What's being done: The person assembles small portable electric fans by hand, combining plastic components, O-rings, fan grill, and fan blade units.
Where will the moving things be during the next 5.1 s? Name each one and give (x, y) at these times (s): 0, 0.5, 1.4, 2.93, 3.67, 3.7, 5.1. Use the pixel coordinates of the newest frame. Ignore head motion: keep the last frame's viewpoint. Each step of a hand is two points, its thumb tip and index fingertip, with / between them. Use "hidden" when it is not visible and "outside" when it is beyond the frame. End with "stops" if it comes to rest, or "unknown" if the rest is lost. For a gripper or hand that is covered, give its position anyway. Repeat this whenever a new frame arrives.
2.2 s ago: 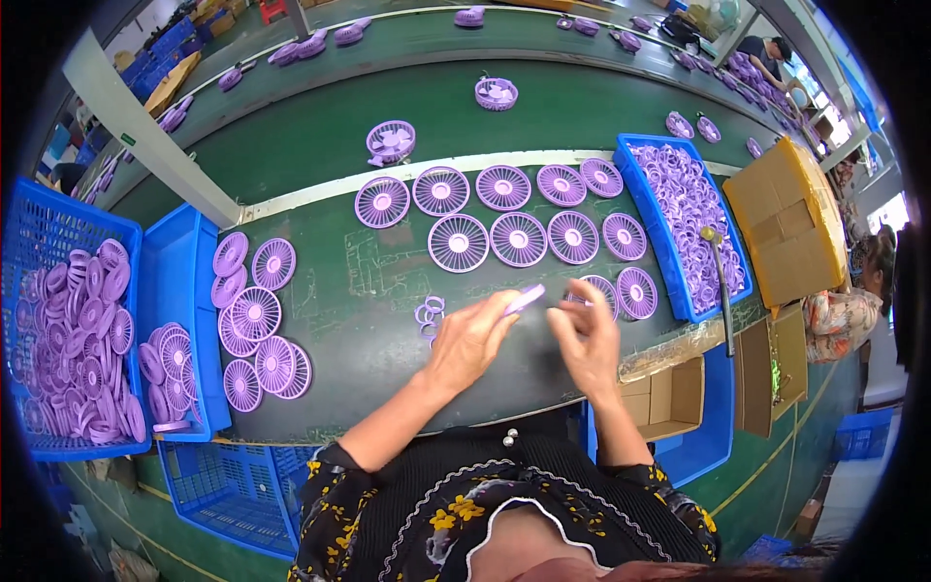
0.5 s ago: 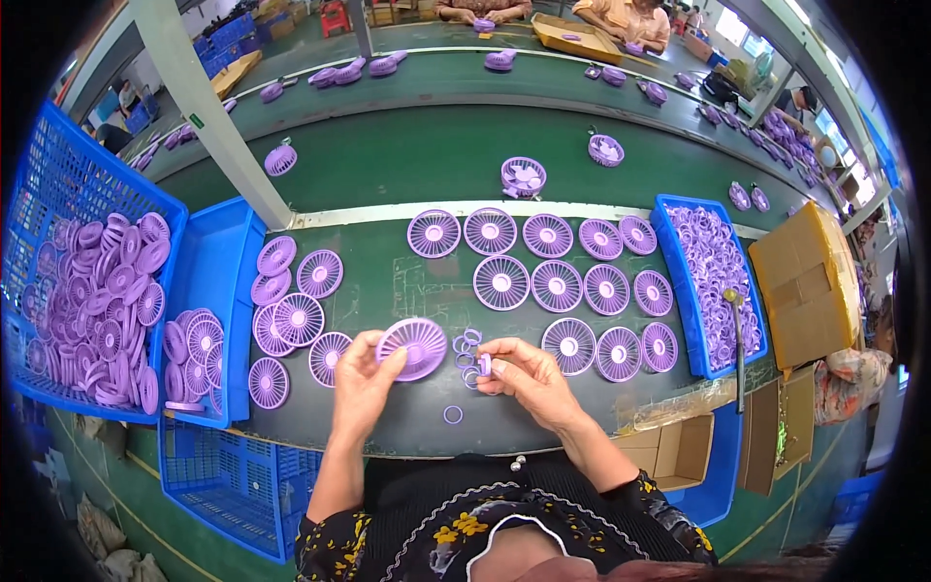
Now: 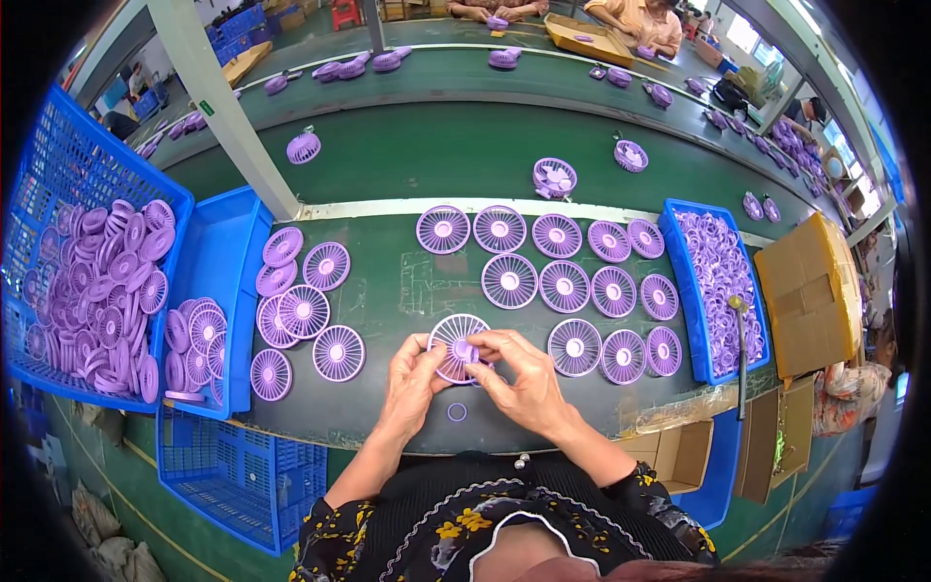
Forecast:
purple fan grill: (458, 348) (463, 369) (471, 354) (381, 231) stops
purple fan grill: (326, 265) (326, 265) (326, 265) (431, 337) (463, 358) (463, 360) (436, 286)
small purple ring: (457, 412) (457, 412) (457, 412) (457, 412) (457, 412) (457, 412) (476, 380)
left hand: (439, 344)/(447, 344) (447, 353)/(457, 349) (471, 356)/(469, 322) (400, 328)/(422, 329) (439, 348)/(455, 345) (438, 348)/(454, 347) (371, 380)/(347, 331)
right hand: (472, 368)/(472, 341) (470, 382)/(465, 362) (480, 379)/(481, 326) (483, 357)/(474, 342) (467, 370)/(463, 350) (467, 372)/(462, 352) (483, 387)/(472, 366)

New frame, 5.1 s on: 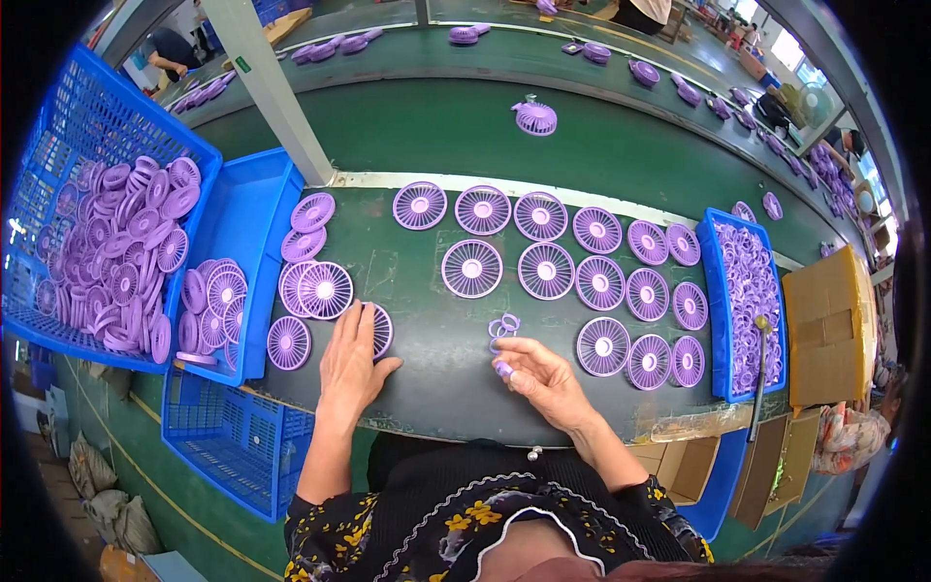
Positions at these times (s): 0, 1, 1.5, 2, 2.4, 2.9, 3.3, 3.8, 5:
purple fan grill: (370, 330) (463, 337) (475, 355) (472, 384) (487, 298) (549, 337) stops
purple fan grill: (324, 290) (324, 290) (324, 290) (324, 290) (324, 290) (324, 290) (325, 290) (408, 315) (470, 336)
small purple ring: (503, 370) (485, 348) hidden hidden hidden hidden hidden hidden hidden
small purple ring: hidden hidden hidden hidden hidden hidden (508, 341) (472, 368) (475, 339)
left hand: (393, 358)/(374, 305) (441, 326)/(456, 326) (458, 339)/(470, 339) (464, 352)/(475, 363) (476, 317)/(479, 301) (506, 348)/(511, 318) (341, 306)/(306, 265) (412, 310)/(409, 299) (456, 335)/(465, 323)
right hand: (509, 377)/(500, 355) (487, 363)/(482, 335) (479, 368)/(478, 346) (483, 394)/(473, 373) (465, 379)/(467, 353) (459, 390)/(458, 376) (518, 336)/(509, 338) (480, 362)/(478, 349) (475, 348)/(476, 328)

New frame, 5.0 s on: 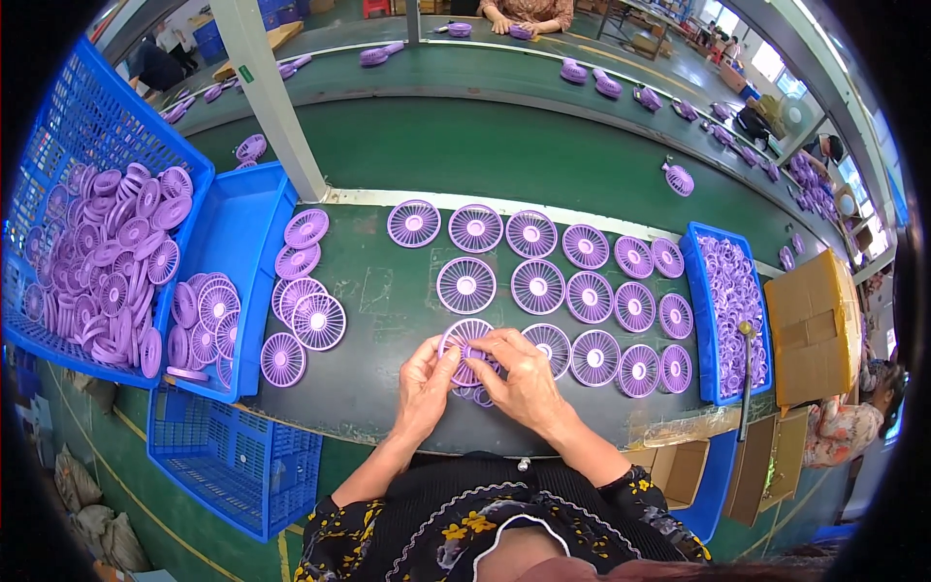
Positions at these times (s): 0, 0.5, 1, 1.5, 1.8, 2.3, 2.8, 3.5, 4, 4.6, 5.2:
purple fan grill: (468, 351) (468, 368) (398, 303) (405, 282) stops
purple fan grill: (319, 320) (319, 320) (319, 320) (319, 320) (332, 331) (430, 359) (455, 356) (462, 361) (408, 335) (475, 342) (479, 340)
purple fan grill: (300, 301) (300, 301) (300, 301) (300, 301) (300, 301) (300, 301) (300, 301) (300, 301) (300, 301) (300, 301) (321, 312)
small purple ring: hidden hidden (491, 368) (507, 371) (497, 379) (475, 362) (459, 356) hidden hidden hidden hidden
left hand: (453, 350)/(461, 338) (450, 355)/(462, 356) (405, 307)/(394, 294) (402, 321)/(385, 281) (354, 351)/(317, 298) (417, 343)/(420, 344) (438, 355)/(446, 346) (448, 363)/(456, 348) (417, 339)/(407, 325) (436, 360)/(462, 345) (349, 329)/(298, 283)
right hand: (473, 363)/(474, 343) (468, 381)/(467, 363) (505, 376)/(502, 360) (515, 372)/(512, 366) (499, 374)/(492, 368) (482, 374)/(475, 352) (465, 371)/(465, 346) (468, 370)/(469, 351) (467, 386)/(470, 357) (453, 408)/(447, 395) (455, 388)/(449, 373)

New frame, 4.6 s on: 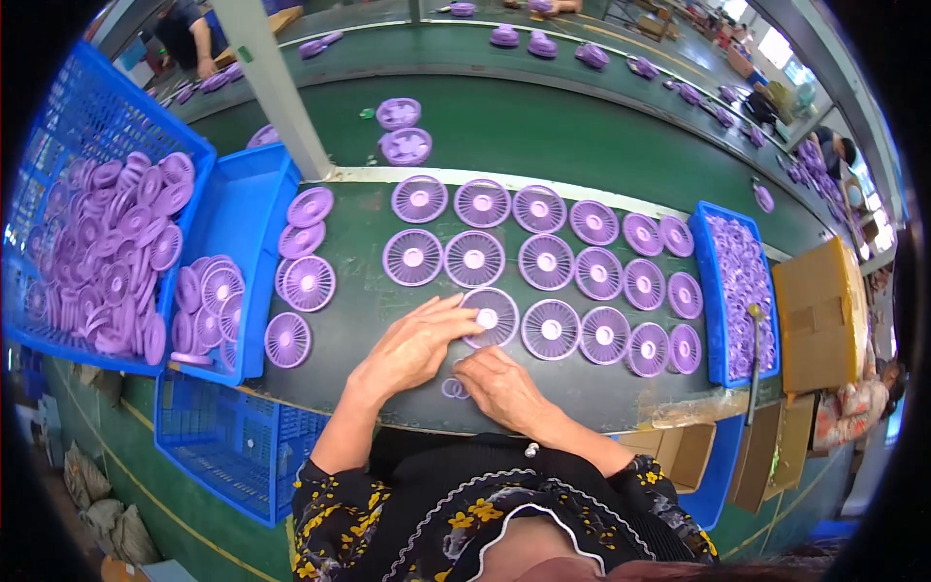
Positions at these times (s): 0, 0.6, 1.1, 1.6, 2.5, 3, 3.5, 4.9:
purple fan grill: (308, 282) (330, 288) (418, 338) (439, 329) (446, 354) (409, 322) stops
purple fan grill: (285, 278) (285, 278) (285, 278) (285, 278) (285, 278) (285, 278) (285, 278) (414, 333)
small purple ring: hidden (464, 355) (484, 346) (457, 333) hidden hidden hidden hidden
small purple ring: hidden hidden hidden hidden hidden hidden (462, 366) (433, 329)
left hand: (446, 336)/(473, 321) (358, 305)/(306, 260) (425, 332)/(415, 311) (421, 324)/(430, 320) (446, 348)/(447, 340) (412, 339)/(406, 324) (338, 284)/(304, 263) (421, 340)/(422, 320)
right hand: (463, 385)/(458, 372) (466, 365)/(460, 349) (483, 347)/(471, 333) (462, 347)/(458, 322) (458, 371)/(451, 352) (453, 411)/(455, 396) (470, 364)/(464, 361) (444, 341)/(442, 318)

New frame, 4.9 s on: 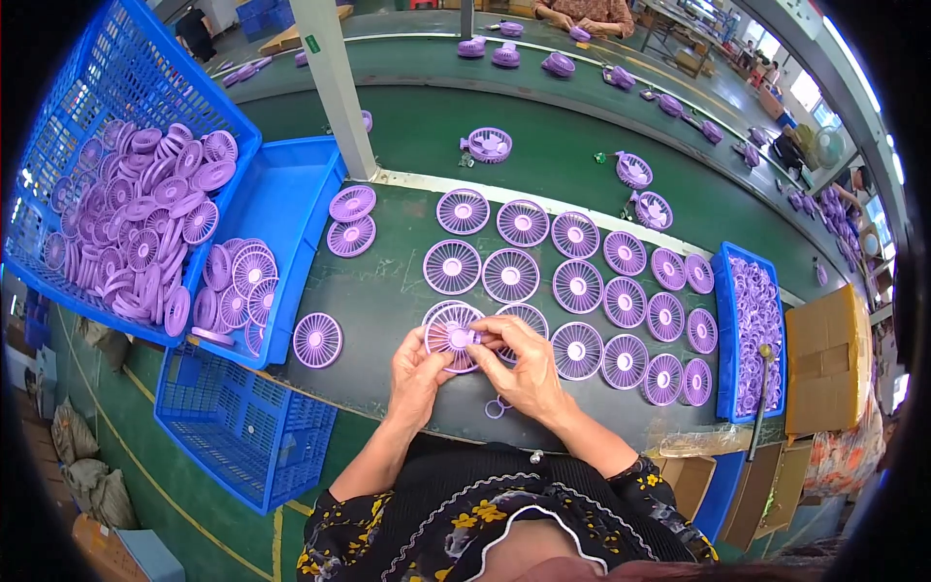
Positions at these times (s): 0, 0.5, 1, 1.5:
purple fan grill: (455, 338) (463, 348) (409, 345) (386, 341)
left hand: (447, 348)/(450, 329) (459, 361)/(459, 333) (418, 354)/(404, 342) (406, 368)/(398, 341)
right hand: (473, 351)/(474, 328) (471, 359)/(469, 339) (482, 412)/(482, 379) (499, 414)/(504, 405)

